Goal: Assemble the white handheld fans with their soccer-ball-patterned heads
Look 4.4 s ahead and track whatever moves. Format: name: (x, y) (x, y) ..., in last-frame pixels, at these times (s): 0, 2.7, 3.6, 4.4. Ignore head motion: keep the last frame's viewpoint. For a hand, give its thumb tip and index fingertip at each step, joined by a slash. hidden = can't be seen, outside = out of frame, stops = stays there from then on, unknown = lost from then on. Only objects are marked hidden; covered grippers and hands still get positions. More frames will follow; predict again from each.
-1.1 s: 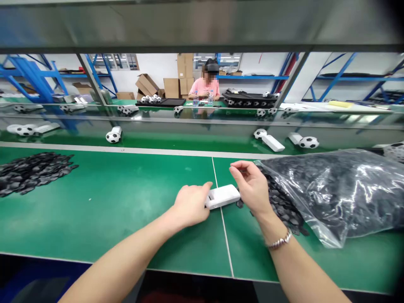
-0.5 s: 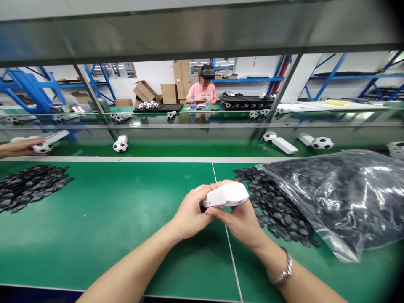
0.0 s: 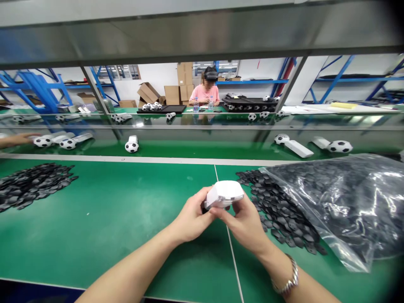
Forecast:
white handheld fan with soccer-ball head: (221, 196) (204, 192) (204, 191) (220, 190)
left hand: (222, 210)/(223, 191) (209, 200)/(199, 187) (210, 201)/(200, 186) (221, 219)/(212, 187)

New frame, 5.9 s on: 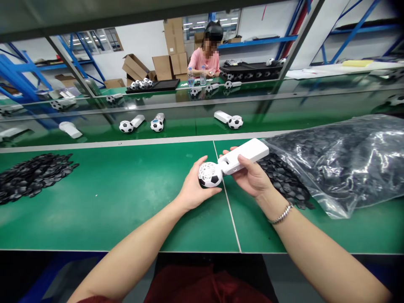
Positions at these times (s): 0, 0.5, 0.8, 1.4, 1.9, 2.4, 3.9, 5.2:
white handheld fan with soccer-ball head: (232, 163) (228, 169) (228, 170) (226, 174) (193, 151) (180, 156) (168, 112) (202, 105)
white handheld fan with round grille head: (71, 129) (71, 129) (71, 129) (71, 129) (71, 129) (71, 129) (71, 129) (164, 102)
left hand: (221, 190)/(207, 157) (213, 186)/(204, 159) (214, 185)/(203, 159) (214, 180)/(203, 158) (204, 165)/(197, 159) (197, 159)/(193, 157) (170, 129)/(164, 127) (163, 120)/(155, 120)
right hand: (237, 156)/(234, 149) (220, 182)/(223, 158) (218, 184)/(221, 160) (213, 189)/(221, 156) (212, 177)/(216, 157) (218, 179)/(217, 174) (230, 180)/(220, 181) (226, 181)/(219, 181)

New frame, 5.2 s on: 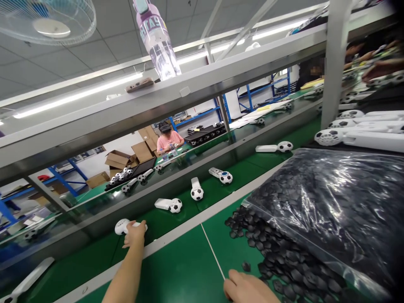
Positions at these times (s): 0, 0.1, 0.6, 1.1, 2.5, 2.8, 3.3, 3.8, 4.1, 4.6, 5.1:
white handheld fan with round grille head: (129, 226) (130, 222) (142, 293) outside outside outside outside outside outside outside outside
left hand: (144, 216)/(136, 219) (144, 218)/(136, 222) outside/(150, 264) outside outside/(196, 292) outside/(196, 296) outside/(192, 296) outside outside outside outside
right hand: (242, 293)/(233, 299) (245, 294)/(233, 296) (236, 291)/(227, 295) outside outside/(200, 301) (225, 286)/(219, 276) (248, 262)/(245, 264) (236, 259)/(232, 256) outside outside outside

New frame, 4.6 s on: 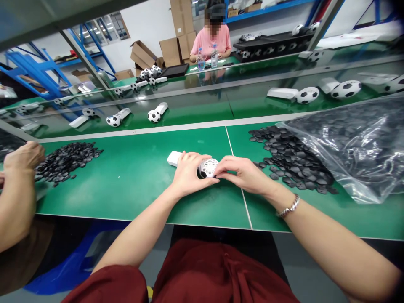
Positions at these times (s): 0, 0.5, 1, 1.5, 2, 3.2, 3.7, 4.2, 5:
white handheld fan with round grille head: (194, 164) (196, 164) (200, 165) (205, 168) (200, 166) (201, 161) (204, 164) (204, 163) (207, 162)
small black plastic patch: (215, 175) (217, 174) (219, 180) (219, 186) (215, 181) (206, 179) (205, 183) (205, 181) hidden
small black plastic patch: hidden hidden hidden hidden (231, 161) (224, 170) (218, 178) stops
left hand: (218, 182)/(211, 159) (216, 178)/(212, 160) (221, 185)/(217, 164) (225, 196)/(221, 168) (220, 188)/(218, 163) (213, 183)/(215, 163) (207, 189)/(220, 170) (220, 185)/(219, 170) (218, 185)/(221, 170)
right hand: (217, 174)/(215, 178) (217, 174)/(210, 161) (262, 156)/(263, 159) (254, 164)/(253, 164) (227, 162)/(222, 162) (225, 170)/(226, 171) (220, 178)/(220, 179) (218, 178)/(221, 178) (218, 176)/(228, 171)

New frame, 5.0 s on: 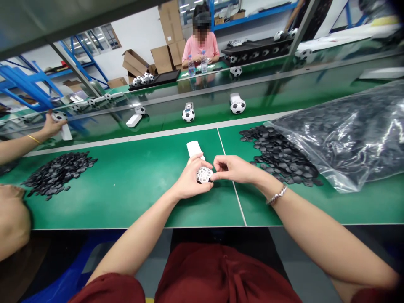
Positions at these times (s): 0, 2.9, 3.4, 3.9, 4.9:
white handheld fan with round grille head: (199, 163) hidden hidden (205, 163) (214, 164)
small black plastic patch: hidden (226, 153) (224, 154) (218, 157) (207, 176)
right hand: (211, 176)/(220, 171) (226, 154)/(225, 154) (224, 155)/(223, 154) (220, 158)/(220, 158) (209, 176)/(210, 177)

